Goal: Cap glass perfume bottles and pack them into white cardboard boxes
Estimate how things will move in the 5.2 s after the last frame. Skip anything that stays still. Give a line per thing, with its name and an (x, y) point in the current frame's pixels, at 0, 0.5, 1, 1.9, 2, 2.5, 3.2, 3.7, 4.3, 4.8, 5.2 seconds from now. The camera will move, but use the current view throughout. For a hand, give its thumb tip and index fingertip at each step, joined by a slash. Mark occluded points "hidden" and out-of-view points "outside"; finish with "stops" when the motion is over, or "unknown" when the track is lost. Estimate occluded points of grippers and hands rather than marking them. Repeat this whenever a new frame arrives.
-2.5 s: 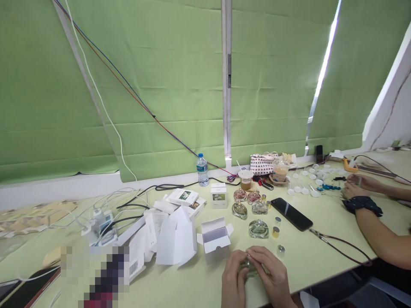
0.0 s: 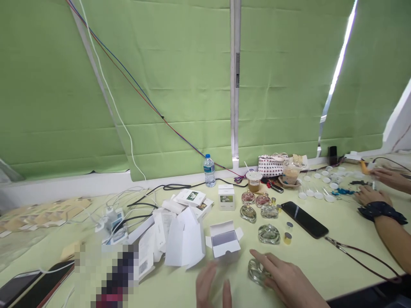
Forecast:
green glass perfume bottle: (259, 272) (248, 233) (228, 247) (225, 248) (224, 249) (222, 249) (223, 250) (222, 249) hidden hidden hidden
left hand: (217, 275)/(208, 266) (216, 259)/(210, 241) (216, 256)/(219, 243) (215, 262)/(217, 243) (217, 263)/(217, 243) (218, 261)/(213, 243) (215, 262)/(212, 243) (216, 258)/(213, 242) unknown
right hand: (268, 272)/(251, 253) (257, 237)/(251, 231) (244, 247)/(232, 249) (229, 249)/(230, 250) (228, 250)/(230, 252) (221, 253)/(230, 258) (223, 267)/(224, 253) (224, 259)/(225, 250) (232, 233)/(226, 234) (242, 231)/(245, 224) (239, 233)/(238, 229)

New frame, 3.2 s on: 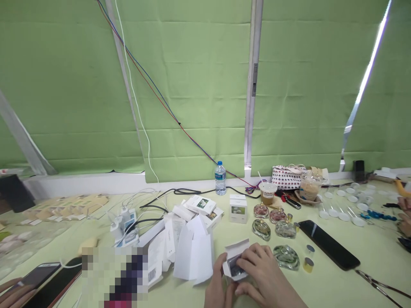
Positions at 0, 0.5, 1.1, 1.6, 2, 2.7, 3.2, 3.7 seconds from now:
white perfume box with green picture: (239, 267) (239, 264) (240, 258) (241, 262) (240, 262) (241, 263) stops
right hand: (236, 286)/(237, 270) (236, 276)/(238, 266) (246, 249)/(240, 248) (257, 248)/(260, 240) (254, 249)/(253, 244) (252, 250)/(244, 249) (251, 252)/(243, 256) (250, 256)/(243, 255)

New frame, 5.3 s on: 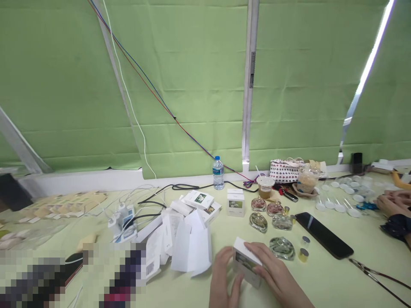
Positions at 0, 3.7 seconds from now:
white perfume box with green picture: (248, 263) (228, 201)
right hand: (256, 264)/(245, 246) (231, 197)/(232, 192)

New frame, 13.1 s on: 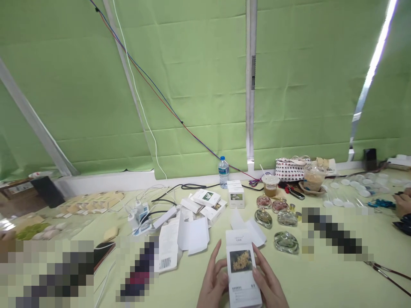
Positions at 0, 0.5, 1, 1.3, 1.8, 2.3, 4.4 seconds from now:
white perfume box with yellow flower picture: (242, 268) (231, 260) (232, 256) (231, 257) (231, 256) (232, 259) (232, 260)
left hand: (224, 268)/(220, 243) (218, 256)/(213, 244) (221, 267)/(224, 245) (228, 295)/(221, 245) (229, 296)/(224, 247) (225, 298)/(225, 251) (233, 298)/(227, 257)
right hand: (256, 267)/(251, 247) (256, 289)/(241, 252) (252, 274)/(243, 256) (251, 273)/(242, 258) unknown

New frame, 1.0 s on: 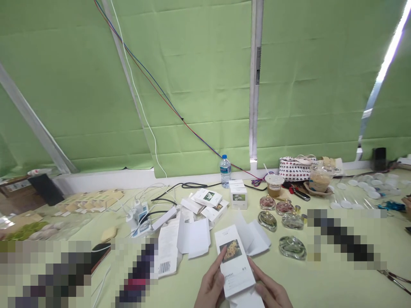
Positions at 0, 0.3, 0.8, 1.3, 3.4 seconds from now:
left hand: (224, 275)/(226, 248) (231, 307)/(223, 249) outside/(226, 252) outside/(227, 256) outside/(229, 262)

